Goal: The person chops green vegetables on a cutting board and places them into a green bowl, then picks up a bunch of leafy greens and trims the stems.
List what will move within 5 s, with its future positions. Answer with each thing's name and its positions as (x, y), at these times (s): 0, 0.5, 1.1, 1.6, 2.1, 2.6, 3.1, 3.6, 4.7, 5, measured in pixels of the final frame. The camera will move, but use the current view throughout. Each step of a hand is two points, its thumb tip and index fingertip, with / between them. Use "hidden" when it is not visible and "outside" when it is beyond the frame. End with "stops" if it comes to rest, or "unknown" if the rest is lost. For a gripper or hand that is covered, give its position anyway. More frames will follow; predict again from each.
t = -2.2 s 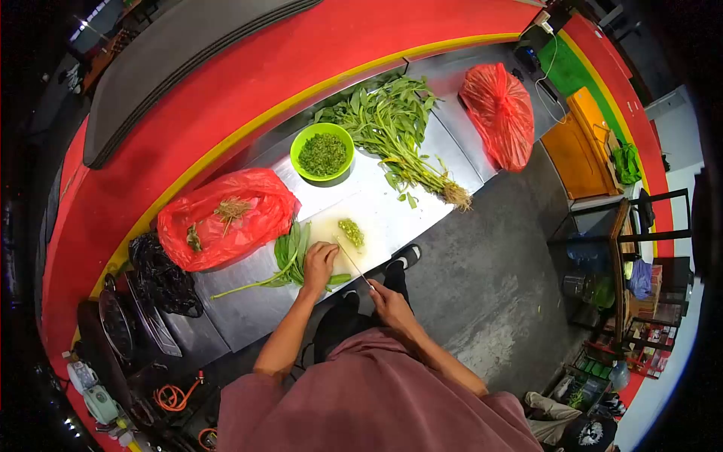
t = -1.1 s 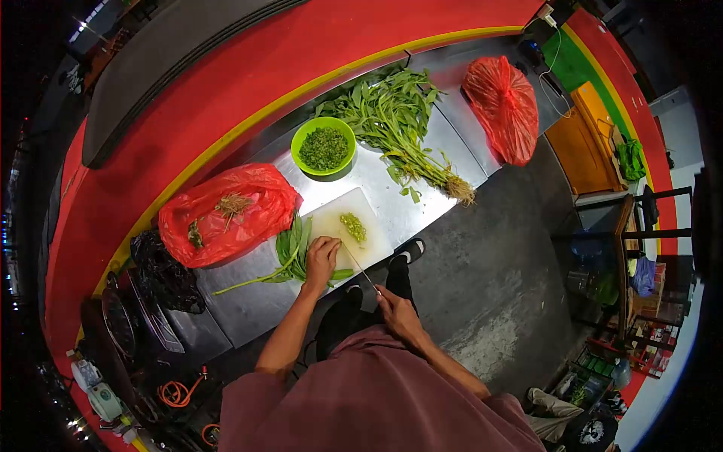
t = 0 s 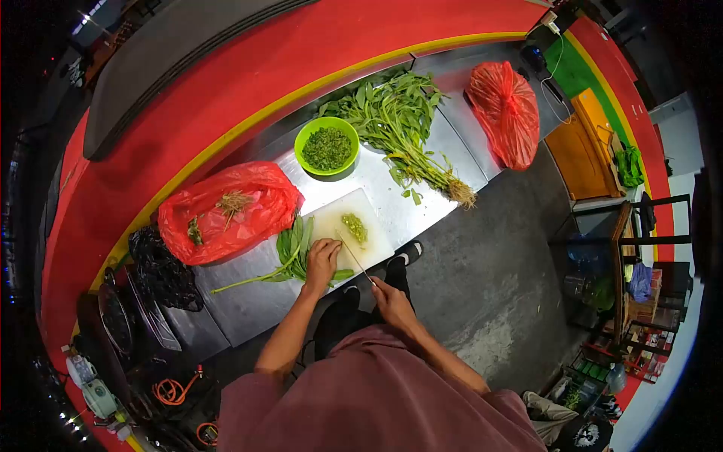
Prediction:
kitchen knife: (357, 262) (348, 251) (349, 252) (346, 247) (347, 249) (346, 249) (345, 247) (345, 246) (353, 260) (340, 245)
right hand: (374, 283)/(373, 273) (364, 275)/(362, 263) (367, 276)/(365, 265) (362, 268)/(359, 257) (364, 270)/(361, 261) (363, 268)/(359, 257) (359, 267)/(357, 258) (362, 270)/(359, 260) (373, 283)/(370, 273) (361, 272)/(360, 260)

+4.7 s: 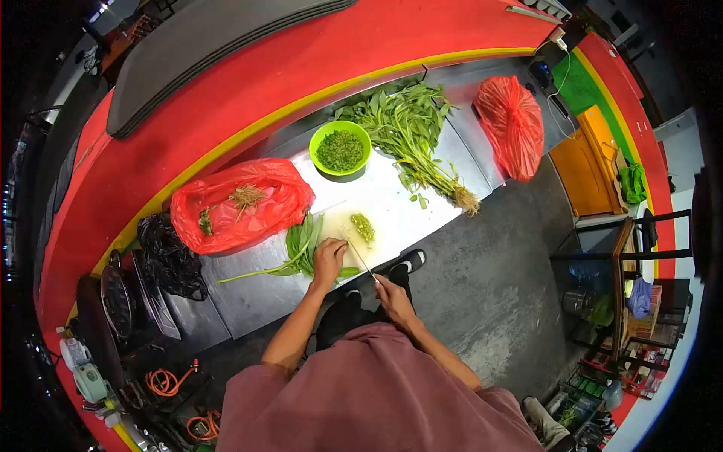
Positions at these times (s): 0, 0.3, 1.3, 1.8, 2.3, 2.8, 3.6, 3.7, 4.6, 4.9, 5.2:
kitchen knife: (359, 258) (348, 243) (354, 246) (348, 242) (348, 241) (352, 246) (350, 245) (349, 241) (351, 246) (343, 236) (351, 244)
right hand: (378, 281)/(375, 272) (367, 270)/(366, 258) (371, 267)/(370, 261) (366, 267)/(365, 256) (365, 264)/(364, 255) (368, 265)/(367, 257) (365, 265)/(365, 256) (363, 257)/(362, 249) (367, 267)/(366, 259) (358, 254)/(357, 246) (368, 266)/(366, 259)

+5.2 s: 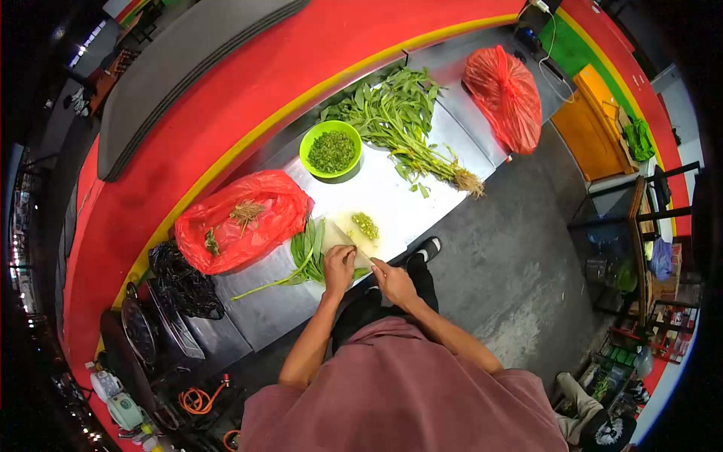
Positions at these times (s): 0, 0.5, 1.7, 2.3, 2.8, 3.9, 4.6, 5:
kitchen knife: (355, 245) (346, 235) (344, 236) (343, 237) (342, 235) (355, 240) (345, 234) (350, 240)
right hand: (374, 265)/(372, 257) (362, 253)/(362, 248) (362, 253)/(360, 246) (359, 251)/(357, 246) (358, 252)/(358, 247) (375, 262)/(372, 255) (363, 253)/(363, 245) (369, 260)/(367, 252)

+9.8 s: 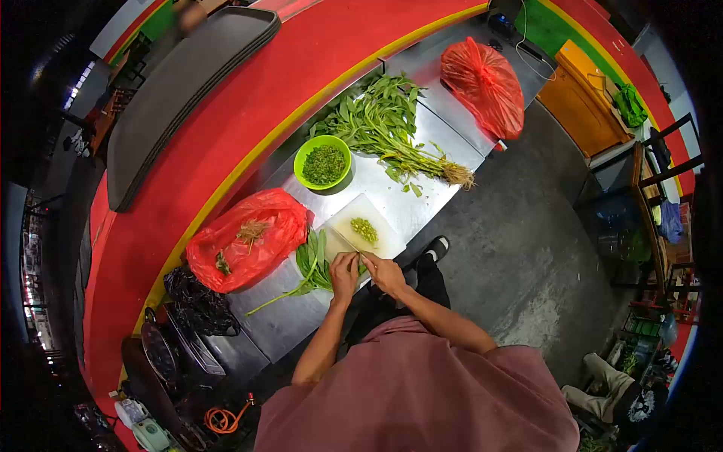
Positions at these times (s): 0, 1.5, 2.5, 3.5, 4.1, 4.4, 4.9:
kitchen knife: (347, 243) (354, 235) (363, 244) (365, 245) (362, 246) (365, 247) (370, 246)
small bunch of leafy green stalks: (352, 269) (354, 267) (342, 276) (331, 280) stops
left hand: (355, 254)/(354, 250) (356, 254)/(356, 248) (350, 270)/(347, 263) (343, 259)/(342, 256) (318, 251)/(312, 246) (323, 249)/(317, 248) (289, 244)/(293, 242)
right hand: (365, 257)/(364, 252) (371, 256)/(368, 244) (378, 264)/(373, 252) (379, 267)/(377, 254) (379, 268)/(376, 256) (383, 269)/(378, 256) (387, 266)/(380, 253)

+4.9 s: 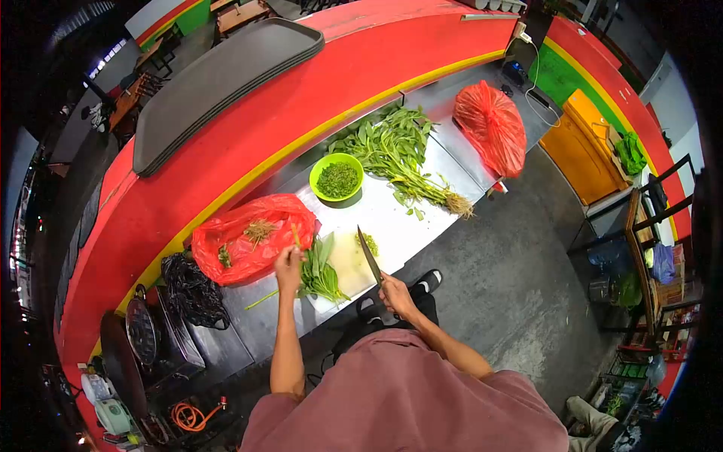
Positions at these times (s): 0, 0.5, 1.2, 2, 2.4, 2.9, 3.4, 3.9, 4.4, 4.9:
kitchen knife: (371, 259) (375, 255) (374, 255) (374, 259) (366, 269) (366, 277) (364, 275) (364, 276) (364, 275) (356, 260)
long green stem with leaves: (287, 286) (222, 255) (235, 288) (290, 294) stops
left hand: (296, 245)/(299, 244) (210, 238)/(210, 232) (167, 254)/(168, 248) (343, 265)/(344, 261) (346, 265)/(349, 257) (349, 262)/(351, 258) stops
right hand: (385, 278)/(379, 267) (383, 274)/(377, 270) (381, 271)/(377, 277) (383, 279)/(378, 271) (381, 287)/(379, 277) (378, 293)/(377, 283) (375, 293)/(374, 283) (374, 292)/(373, 282) (373, 290)/(372, 280) (368, 278)/(367, 271)

